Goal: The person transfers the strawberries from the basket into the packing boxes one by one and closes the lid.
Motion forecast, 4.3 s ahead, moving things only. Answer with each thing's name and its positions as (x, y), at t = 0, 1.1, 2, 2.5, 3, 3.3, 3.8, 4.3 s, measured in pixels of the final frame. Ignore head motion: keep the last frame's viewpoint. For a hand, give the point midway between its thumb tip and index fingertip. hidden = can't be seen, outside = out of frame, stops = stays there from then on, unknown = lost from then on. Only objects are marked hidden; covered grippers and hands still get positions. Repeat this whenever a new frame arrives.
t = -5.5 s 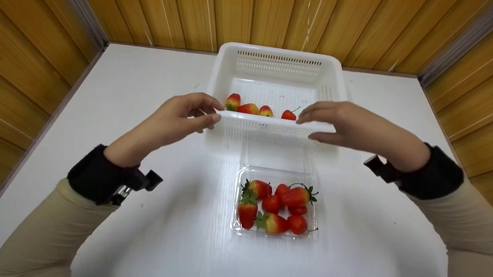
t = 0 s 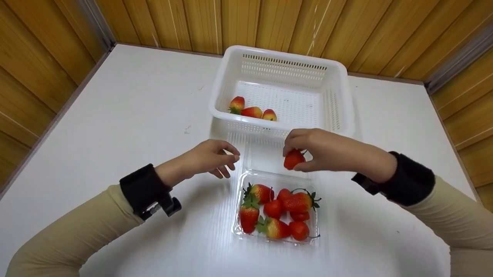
small red fruit with thin stem: (293, 160) (298, 234) (295, 237) (291, 236) stops
left hand: (243, 161) (240, 202) (243, 207) (242, 206) (243, 207) (243, 203) (232, 184) (232, 142)
right hand: (294, 168) (299, 244) (297, 249) (294, 245) (294, 246) (296, 247) (299, 237) (304, 187)

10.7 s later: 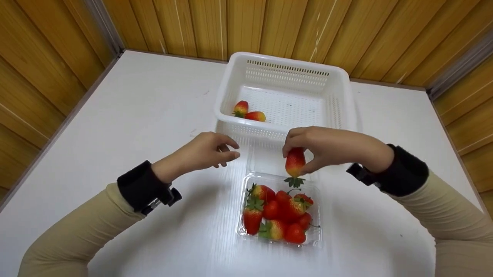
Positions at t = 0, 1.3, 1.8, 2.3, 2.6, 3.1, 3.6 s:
red-yellow strawberry with green leaves: (295, 163) (282, 221) (280, 222) (278, 222) (279, 220) (278, 216) (276, 215)
left hand: (243, 158) (250, 203) (249, 203) (249, 203) (249, 202) (243, 191) (238, 147)
right hand: (295, 171) (282, 228) (281, 227) (279, 225) (279, 223) (280, 216) (284, 180)

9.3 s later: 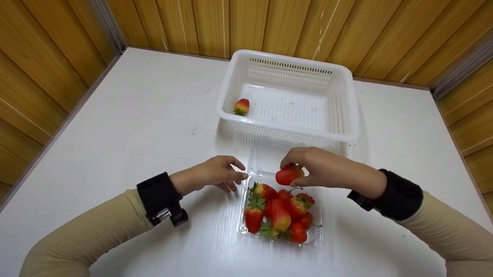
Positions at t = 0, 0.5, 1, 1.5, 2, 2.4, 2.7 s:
red strawberry with yellow end: (290, 175) (285, 189) stops
left hand: (250, 178) (251, 200) (252, 199) (251, 199) (252, 199) (247, 188) (243, 163)
right hand: (291, 182) (287, 195) (284, 197) (285, 197) (285, 197) (288, 188) (294, 163)

